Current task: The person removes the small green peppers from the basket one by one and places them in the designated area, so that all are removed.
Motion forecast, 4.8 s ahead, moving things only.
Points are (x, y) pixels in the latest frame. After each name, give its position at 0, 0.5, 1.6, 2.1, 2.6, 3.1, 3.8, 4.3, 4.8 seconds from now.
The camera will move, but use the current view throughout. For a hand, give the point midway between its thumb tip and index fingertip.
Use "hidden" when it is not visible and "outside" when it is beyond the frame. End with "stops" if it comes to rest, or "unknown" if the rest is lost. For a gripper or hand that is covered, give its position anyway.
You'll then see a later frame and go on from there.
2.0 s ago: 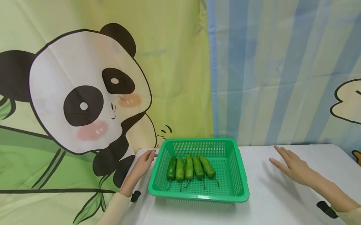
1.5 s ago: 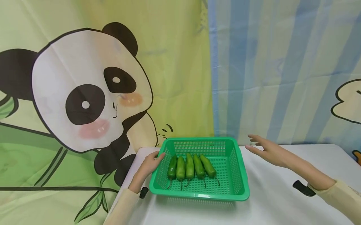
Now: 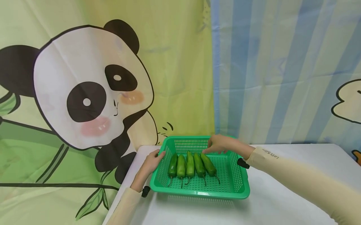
small green pepper: (209, 165) (209, 165) (210, 166) (210, 165) (212, 164) (211, 164) (205, 158) (207, 157) (213, 153)
right hand: (204, 153) (203, 157) (204, 162) (204, 161) (205, 159) (206, 159) (202, 153) (204, 153) (210, 151)

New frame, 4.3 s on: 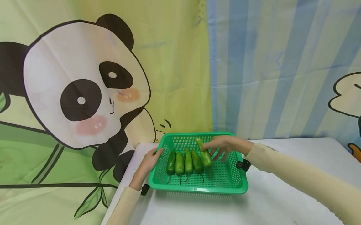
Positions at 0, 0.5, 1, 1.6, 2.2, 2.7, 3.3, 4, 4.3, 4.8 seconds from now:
small green pepper: (205, 154) (212, 150) (229, 145) (253, 154) (254, 163) (255, 165) (254, 165) (259, 163) stops
right hand: (202, 150) (208, 148) (226, 142) (252, 152) (254, 161) (255, 162) (255, 162) (259, 162) (260, 161) (259, 154)

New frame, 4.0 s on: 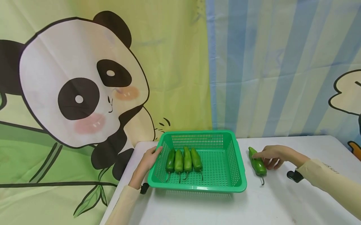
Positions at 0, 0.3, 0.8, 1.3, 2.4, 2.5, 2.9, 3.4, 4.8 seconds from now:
right hand: (258, 160) (259, 160) (258, 153) (253, 139) (220, 133) (216, 133) (202, 144) (198, 155) (194, 156)

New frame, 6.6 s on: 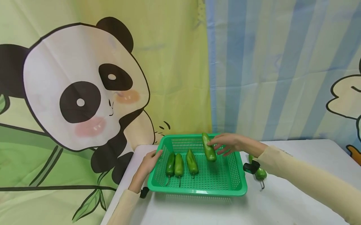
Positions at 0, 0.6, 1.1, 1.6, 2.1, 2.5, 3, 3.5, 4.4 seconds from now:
small green pepper: (209, 148) (215, 148) (224, 151) (235, 157) (249, 153) (259, 153) (265, 161) (268, 168) (269, 167)
right hand: (208, 144) (215, 143) (226, 147) (237, 154) (251, 149) (261, 148) (266, 157) (267, 163) (269, 160)

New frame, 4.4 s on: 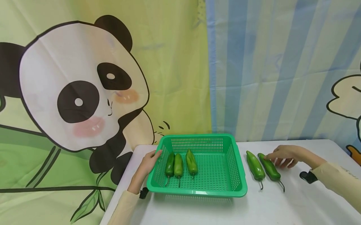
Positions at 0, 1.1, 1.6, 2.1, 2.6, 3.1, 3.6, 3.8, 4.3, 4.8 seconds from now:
right hand: (269, 160) (247, 137) (231, 140) (210, 149) (196, 162) (188, 162) (188, 165) (188, 163) (195, 161) (195, 164)

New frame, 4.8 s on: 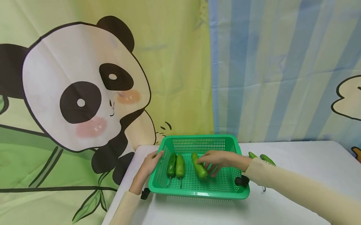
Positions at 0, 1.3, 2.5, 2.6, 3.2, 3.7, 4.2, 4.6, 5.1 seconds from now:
small green pepper: (199, 167) (225, 159) (256, 153) (260, 154) (278, 159) (285, 166) (284, 168) (285, 168) (288, 168)
right hand: (197, 165) (228, 159) (259, 154) (263, 153) (280, 157) (286, 164) (284, 166) (285, 166) (288, 166)

